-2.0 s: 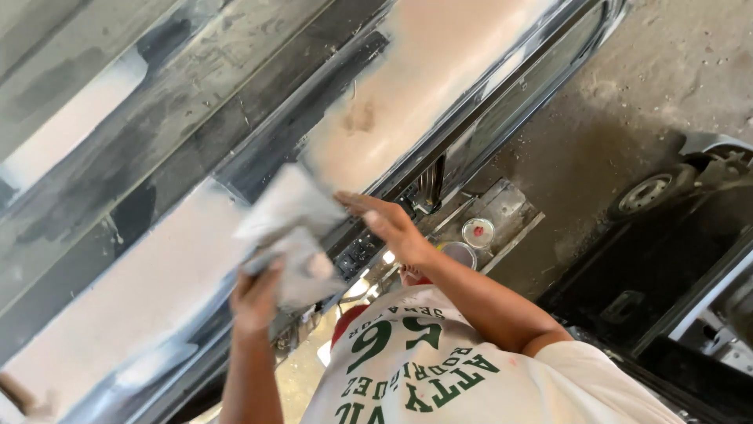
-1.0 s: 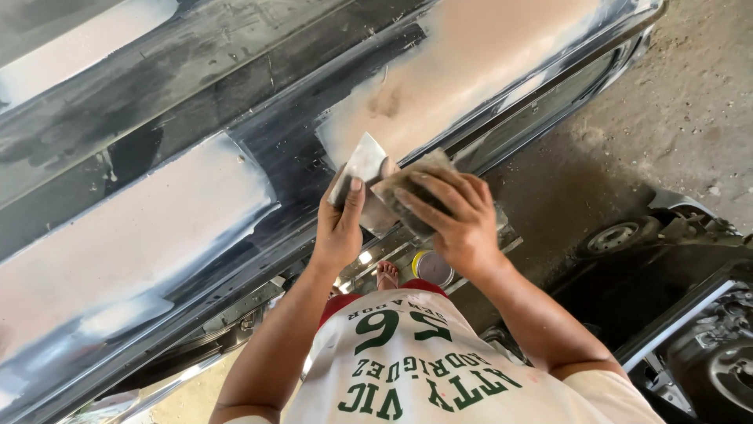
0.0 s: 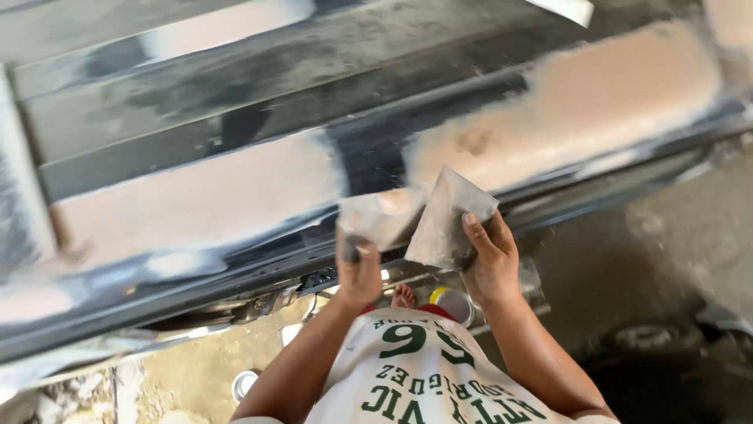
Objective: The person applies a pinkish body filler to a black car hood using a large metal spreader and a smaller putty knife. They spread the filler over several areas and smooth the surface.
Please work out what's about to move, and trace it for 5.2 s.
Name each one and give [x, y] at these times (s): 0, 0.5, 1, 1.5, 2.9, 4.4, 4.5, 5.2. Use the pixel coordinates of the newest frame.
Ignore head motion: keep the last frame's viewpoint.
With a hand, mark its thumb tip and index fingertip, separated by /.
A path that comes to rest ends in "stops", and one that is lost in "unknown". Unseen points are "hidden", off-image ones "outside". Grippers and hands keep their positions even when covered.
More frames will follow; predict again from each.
thin rectangular metal filler spreader: [375, 220] [373, 231] [322, 262] [218, 249] outside [169, 216] [123, 232] [137, 218]
thin rectangular metal filler spreader: [451, 220] [407, 212] [346, 240] [333, 221] outside [53, 299] [92, 282] [161, 278]
left hand: [368, 235]/[354, 203] [391, 247]/[372, 216] [298, 248]/[293, 227] [192, 249]/[193, 210] outside [130, 269]/[123, 249] [61, 284]/[153, 193] [66, 268]/[160, 167]
right hand: [470, 212]/[464, 206] [405, 212]/[402, 213] [348, 251]/[334, 241] [334, 226]/[344, 225] outside [71, 332]/[44, 306] [116, 275]/[91, 237] [158, 287]/[138, 256]

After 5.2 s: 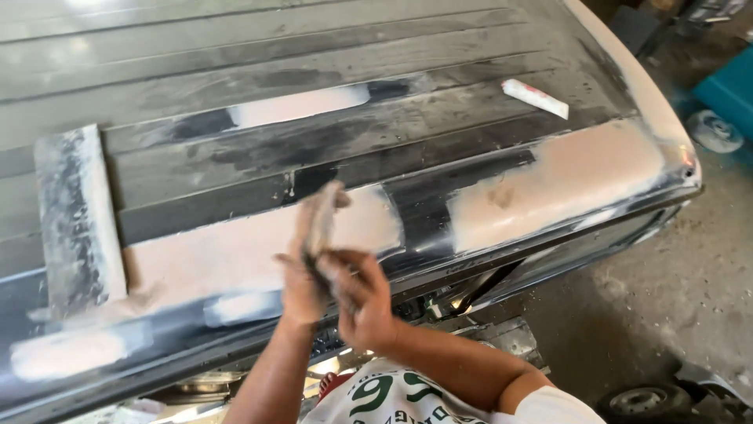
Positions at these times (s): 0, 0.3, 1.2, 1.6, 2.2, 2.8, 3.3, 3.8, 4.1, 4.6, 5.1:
thin rectangular metal filler spreader: [320, 224] [294, 225] [275, 242] [293, 262] [396, 283] [276, 233] [308, 234] [270, 257] [277, 262] [296, 250] [331, 268]
thin rectangular metal filler spreader: [329, 276] [349, 192] [299, 289] [330, 247] [396, 201] [431, 249] [335, 279] [368, 242] [305, 334] [297, 305] [370, 241]
left hand: [277, 259]/[329, 189] [247, 223]/[287, 174] [214, 278]/[300, 199] [324, 291]/[297, 211] [411, 315]/[415, 286] [232, 234]/[245, 208] [289, 247]/[297, 219] [249, 249]/[243, 233] [255, 246]/[290, 224] [260, 257]/[295, 222] [328, 268]/[321, 257]
right hand: [328, 283]/[311, 258] [351, 213]/[348, 182] [301, 291]/[271, 283] [325, 266]/[329, 235] [403, 189]/[371, 166] [456, 224]/[400, 206] [333, 280]/[313, 264] [364, 250]/[351, 231] [310, 335]/[279, 340] [315, 298]/[270, 286] [353, 259]/[345, 226]

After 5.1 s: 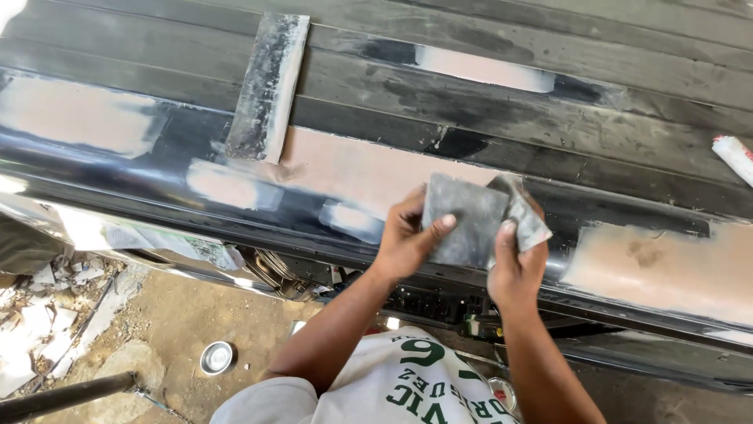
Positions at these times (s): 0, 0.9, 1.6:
thin rectangular metal filler spreader: [462, 221] [470, 168] [527, 190]
thin rectangular metal filler spreader: [521, 214] [456, 244] [536, 234]
left hand: [461, 219]/[458, 207] [443, 159]/[488, 143] [503, 227]/[539, 162]
right hand: [496, 222]/[502, 190] [464, 240]/[457, 209] [546, 221]/[554, 195]

